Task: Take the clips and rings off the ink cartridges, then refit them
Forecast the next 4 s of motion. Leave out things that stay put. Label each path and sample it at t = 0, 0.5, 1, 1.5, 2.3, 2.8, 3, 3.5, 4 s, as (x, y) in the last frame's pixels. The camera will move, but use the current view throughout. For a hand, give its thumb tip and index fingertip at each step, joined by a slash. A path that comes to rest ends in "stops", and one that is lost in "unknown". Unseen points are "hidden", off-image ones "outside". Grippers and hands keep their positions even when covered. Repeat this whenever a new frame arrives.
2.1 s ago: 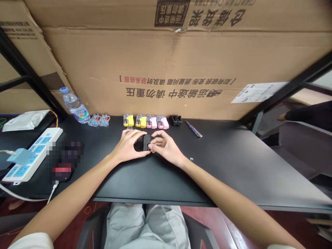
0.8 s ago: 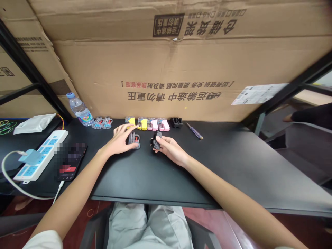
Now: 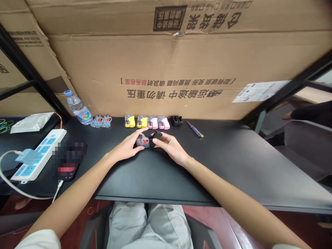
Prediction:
clear ink cartridge: (143, 141) (143, 141) (144, 141) (143, 141) (147, 148) (145, 133) (145, 131) (146, 133) (143, 127)
black cartridge clip: (156, 137) (154, 141) (155, 142) (155, 141) (155, 144) (151, 137) (156, 134) (153, 135) (150, 132)
left hand: (143, 147)/(148, 128) (147, 147)/(147, 138) (146, 147)/(144, 140) (147, 147)/(146, 141) (143, 140)/(151, 132) (147, 140)/(143, 143) (142, 133)/(141, 138) (145, 137)/(142, 140) (148, 137)/(144, 143)
right hand: (153, 140)/(150, 135) (150, 146)/(151, 141) (149, 147)/(152, 142) (149, 146)/(154, 144) (151, 144)/(147, 135) (154, 138)/(152, 142) (157, 134)/(156, 137) (154, 137)/(156, 141) (153, 136)/(151, 134)

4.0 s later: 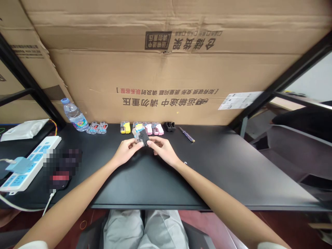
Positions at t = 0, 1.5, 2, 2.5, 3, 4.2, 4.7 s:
clear ink cartridge: (138, 133) (149, 126) stops
black cartridge clip: (144, 138) (154, 126) stops
clear ink cartridge: (102, 128) (102, 128) (105, 129) (116, 138) (129, 148) (132, 149) (132, 149)
black cartridge clip: (169, 127) (169, 127) (169, 127) (167, 127) (171, 134) (138, 148) (139, 149)
small black ring: hidden (154, 145) (154, 145) (154, 145) (154, 145) (154, 146) (147, 148)
left hand: (143, 143)/(139, 148) (124, 138)/(125, 133) (116, 136)/(110, 128) (124, 140)/(122, 142) (131, 142)/(130, 145) (140, 156)/(142, 141) (140, 158)/(142, 142)
right hand: (147, 142)/(145, 140) (163, 129)/(161, 126) (159, 137)/(155, 130) (169, 131)/(168, 125) (170, 136)/(173, 136) (154, 145)/(154, 146) (149, 151)/(144, 151)

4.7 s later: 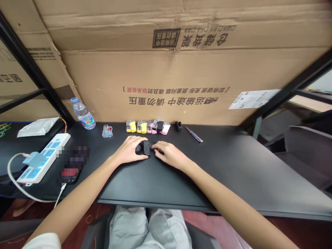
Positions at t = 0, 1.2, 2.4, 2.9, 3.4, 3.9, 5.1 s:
left hand: (146, 157)/(148, 142) (147, 158)/(150, 143) (144, 155)/(148, 141) (143, 154)/(150, 140) (144, 155)/(152, 140) (144, 154)/(154, 142) (148, 156)/(157, 145)
right hand: (155, 151)/(150, 151) (156, 142)/(157, 141) (156, 147)/(152, 146) (153, 145)/(152, 149) (152, 143)/(150, 147) (150, 147)/(148, 148) (153, 148)/(150, 149)

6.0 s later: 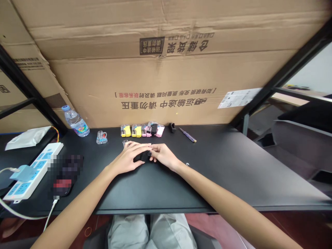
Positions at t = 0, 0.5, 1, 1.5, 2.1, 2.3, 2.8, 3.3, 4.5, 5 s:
clear ink cartridge: hidden hidden hidden (129, 148) (134, 147) (136, 148) (136, 147) (136, 148) (146, 155) (143, 139)
black cartridge clip: (145, 156) (146, 156) (146, 152) (148, 141) (149, 145) (147, 148) (148, 150) (147, 150) (150, 148) (148, 144)
left hand: (143, 160)/(152, 149) (144, 160)/(152, 149) (146, 158)/(147, 144) (135, 146)/(131, 136) (136, 152)/(134, 138) (138, 153)/(139, 141) (139, 155)/(139, 142) (140, 156)/(140, 142) (138, 150)/(145, 142) (139, 144)/(138, 149)
right hand: (145, 151)/(144, 152) (145, 151)/(144, 152) (147, 145)/(145, 148) (147, 145)/(149, 145) (148, 145)/(150, 143) (145, 149)/(149, 147) (143, 153)/(151, 150) (143, 154)/(150, 151) (148, 146)/(145, 140) (147, 148)/(150, 151)

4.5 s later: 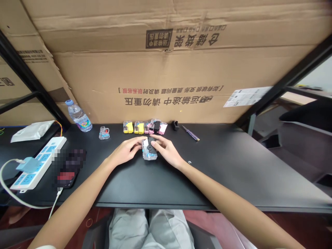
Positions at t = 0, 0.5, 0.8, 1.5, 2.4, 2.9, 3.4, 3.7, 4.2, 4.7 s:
clear ink cartridge: (148, 151) (146, 136) (143, 139) (141, 137) (142, 124) stops
black cartridge clip: (152, 145) (151, 140) (148, 142) (147, 140) (146, 125) stops
clear ink cartridge: (104, 133) (104, 133) (104, 133) (104, 133) (104, 133) (104, 133) (104, 133) (112, 134) (128, 142) (128, 138)
black cartridge clip: (175, 125) (175, 125) (175, 125) (175, 125) (175, 125) (175, 125) (175, 127) (176, 130) (171, 133) (146, 147)
left hand: (141, 146)/(147, 139) (142, 140)/(140, 145) (144, 145)/(139, 150) (146, 147)/(140, 153) (142, 144)/(144, 143) (115, 135)/(114, 136) (130, 142)/(131, 145) (116, 133)/(116, 135) (133, 143)/(132, 144) (148, 157)/(146, 140)
right hand: (150, 142)/(148, 136) (149, 145)/(153, 148) (150, 145)/(152, 149) (149, 144)/(148, 144) (150, 137)/(148, 127) (148, 141)/(146, 132) (174, 129)/(173, 122) (175, 131)/(172, 127) (167, 132)/(166, 129) (148, 145)/(148, 141)

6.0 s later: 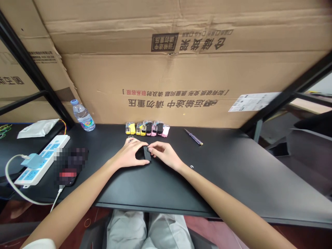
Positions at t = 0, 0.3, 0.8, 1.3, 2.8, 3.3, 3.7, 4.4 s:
black cartridge clip: (146, 154) (147, 154) (146, 150) (147, 147) (143, 148) (145, 150) stops
left hand: (148, 163)/(149, 146) (148, 163)/(150, 147) (147, 160)/(146, 144) (145, 148)/(147, 142) (146, 157)/(145, 142) stops

